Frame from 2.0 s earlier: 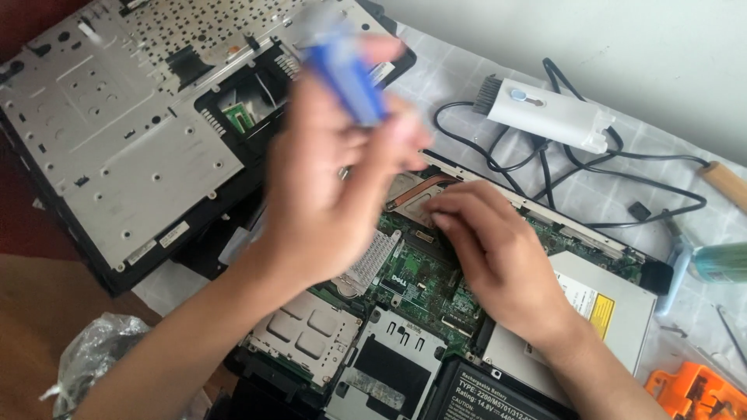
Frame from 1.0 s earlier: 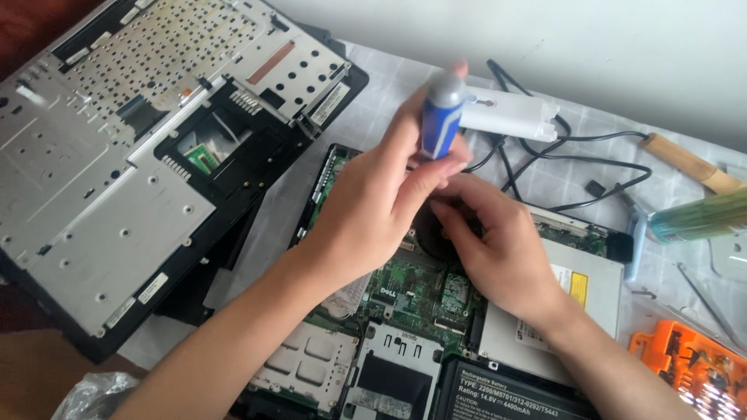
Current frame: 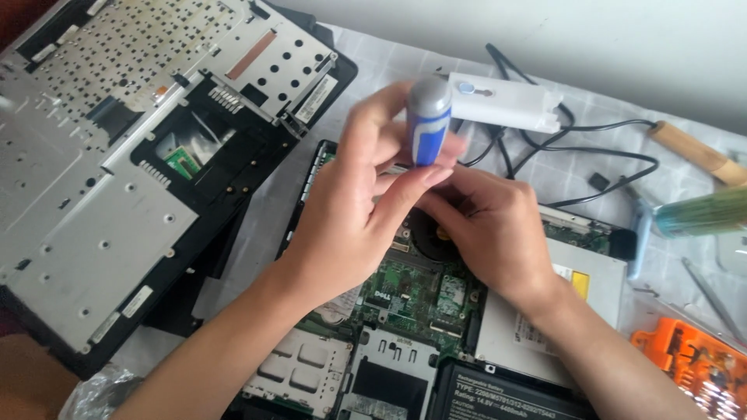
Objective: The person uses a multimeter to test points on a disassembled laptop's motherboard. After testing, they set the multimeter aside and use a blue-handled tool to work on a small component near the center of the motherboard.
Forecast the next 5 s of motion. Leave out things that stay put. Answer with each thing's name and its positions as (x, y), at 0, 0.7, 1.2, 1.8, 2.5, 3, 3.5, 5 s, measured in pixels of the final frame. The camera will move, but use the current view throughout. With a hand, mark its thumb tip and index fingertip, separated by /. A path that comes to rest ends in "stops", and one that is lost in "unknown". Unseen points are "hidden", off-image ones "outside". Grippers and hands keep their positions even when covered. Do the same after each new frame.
blue and grey screwdriver: (427, 138) (458, 174) (445, 168) (456, 180) (439, 189) (444, 163) (430, 129) (471, 138)
left hand: (440, 173)/(430, 88) (466, 196)/(437, 164) (449, 197)/(436, 187) (439, 200)/(424, 198) (443, 202)/(429, 196) (453, 189)/(440, 196) (446, 177)/(447, 157) (456, 181)/(453, 171)
right hand: (419, 195)/(432, 202) (442, 204)/(448, 219) (428, 200)/(430, 198) (424, 202)/(432, 210) (425, 202)/(420, 200) (435, 195)/(426, 194) (428, 199)/(417, 186) (440, 195)/(431, 182)

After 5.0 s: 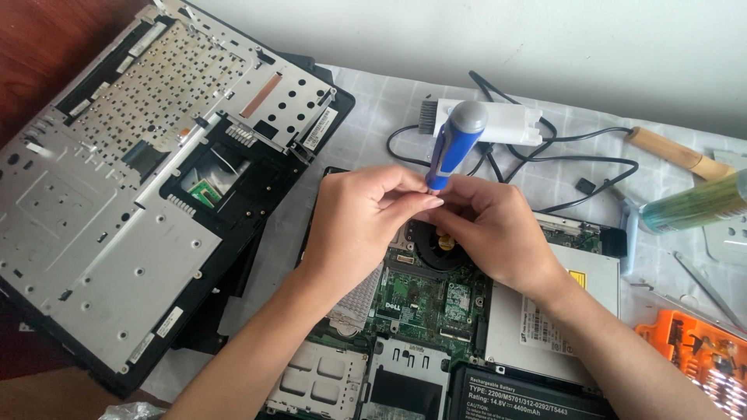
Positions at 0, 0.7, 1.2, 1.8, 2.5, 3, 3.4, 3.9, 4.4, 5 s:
blue and grey screwdriver: (448, 160) (440, 163) (433, 153) (365, 147) (366, 159) (352, 149) (363, 151) (353, 152) (359, 162) (352, 154)
left hand: (437, 198)/(433, 190) (436, 194)/(427, 192) (437, 193)/(426, 189) (371, 192)/(370, 190) (377, 196)/(354, 216) (357, 192)/(358, 156) (355, 201)/(369, 194) (363, 201)/(361, 197) (372, 204)/(352, 200) (360, 206)/(351, 200)
right hand: (427, 212)/(418, 201) (412, 195)/(413, 214) (414, 202)/(407, 205) (368, 216)/(364, 211) (352, 201)/(365, 144) (364, 180)/(346, 139) (358, 182)/(339, 157) (353, 212)/(357, 166) (346, 207)/(334, 177) (352, 196)/(345, 155)

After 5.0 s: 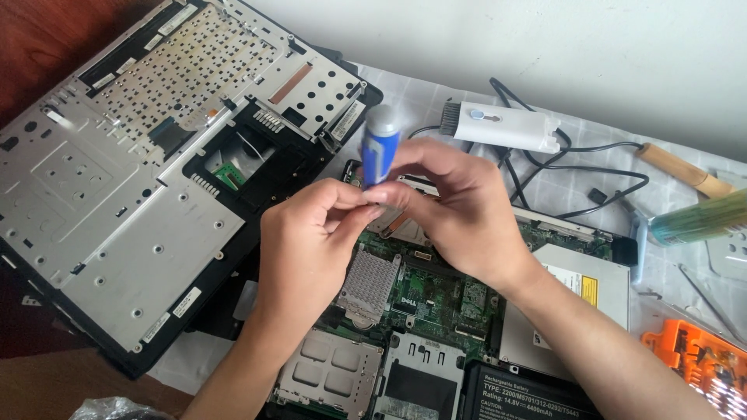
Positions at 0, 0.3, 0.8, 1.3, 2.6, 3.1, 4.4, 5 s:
blue and grey screwdriver: (377, 159) (381, 160) (375, 161) (373, 162) (370, 158) (369, 161) (378, 135) (395, 133)
left hand: (378, 210)/(371, 203) (383, 211)/(367, 213) (378, 206)/(375, 214) (391, 209)/(373, 204) (380, 206)/(373, 198) (382, 201)/(366, 205) (380, 177)/(380, 183) (376, 178)/(382, 171)
right hand: (375, 199)/(372, 159) (368, 208)/(377, 170) (366, 213)/(370, 176) (370, 202)/(362, 174) (360, 226)/(355, 168) (376, 199)/(356, 167) (375, 177)/(381, 135) (369, 180)/(387, 150)

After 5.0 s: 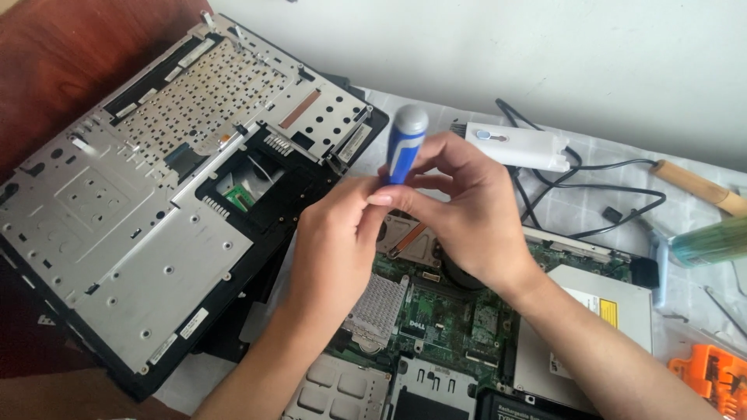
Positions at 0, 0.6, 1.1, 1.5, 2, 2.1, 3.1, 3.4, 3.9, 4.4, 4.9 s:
blue and grey screwdriver: (402, 156) (383, 165) (390, 172) (386, 176) (400, 181) (399, 167) (399, 170) (399, 178) (393, 195) (399, 196) (402, 188)
left hand: (384, 199)/(390, 192) (384, 204)/(383, 205) (381, 206)/(381, 213) (384, 208)/(378, 214) (396, 208)/(380, 216) (398, 206)/(387, 207) (397, 209)/(394, 201) (394, 218)/(392, 207) (400, 226)/(395, 220) stops
right hand: (377, 201)/(393, 172) (373, 205)/(363, 169) (376, 206)/(372, 179) (370, 214)/(381, 176) (377, 209)/(385, 186) (388, 198)/(382, 177) (390, 198)/(381, 179) (378, 206)/(384, 186) (386, 216)/(388, 196) (389, 216)/(383, 188) (393, 213)/(381, 187)

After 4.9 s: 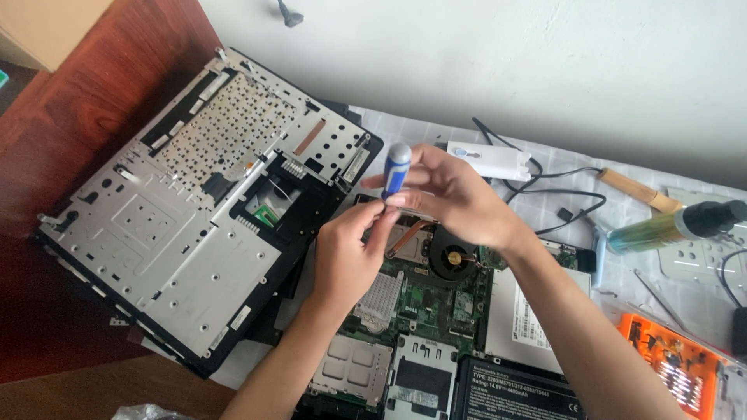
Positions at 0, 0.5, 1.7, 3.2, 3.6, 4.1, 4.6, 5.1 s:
right hand: (388, 205)/(374, 179) (381, 204)/(380, 171) (385, 201)/(376, 185) (378, 201)/(381, 177) (391, 192)/(377, 168) (367, 201)/(381, 168) (383, 210)/(373, 161) (389, 205)/(371, 175)

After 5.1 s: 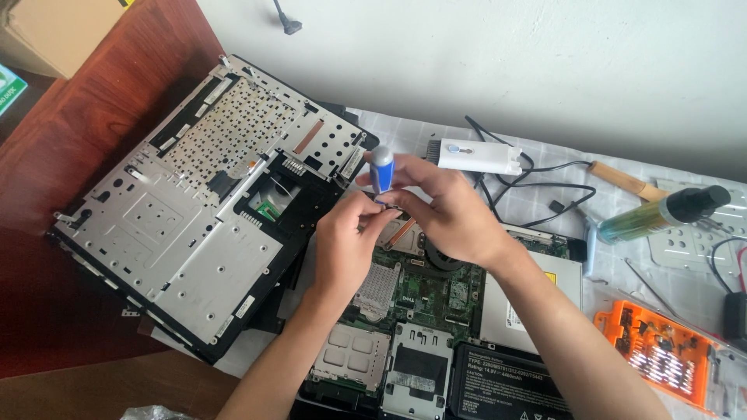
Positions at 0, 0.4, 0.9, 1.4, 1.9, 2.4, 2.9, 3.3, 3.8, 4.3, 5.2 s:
blue and grey screwdriver: (382, 178) (423, 181) (438, 191) (445, 197) (454, 200) (441, 206) (444, 194) (441, 193) (438, 192) (436, 205) (433, 198)
left hand: (397, 207)/(382, 210) (421, 224)/(427, 215) (425, 221)/(436, 211) (432, 216)/(442, 213) (431, 221)/(436, 219) (428, 221)/(439, 221) (439, 198)/(446, 140) (444, 177)/(464, 155) (457, 194)/(447, 159) (453, 221)/(450, 195) (436, 217)/(433, 210)
right hand: (383, 198)/(365, 170) (418, 207)/(418, 170) (423, 213)/(436, 178) (426, 217)/(438, 187) (431, 221)/(441, 200) (437, 216)/(429, 211) (443, 213)/(429, 202) (437, 215)/(425, 206) (433, 217)/(418, 203) (427, 232)/(424, 229) (426, 227)/(418, 225)

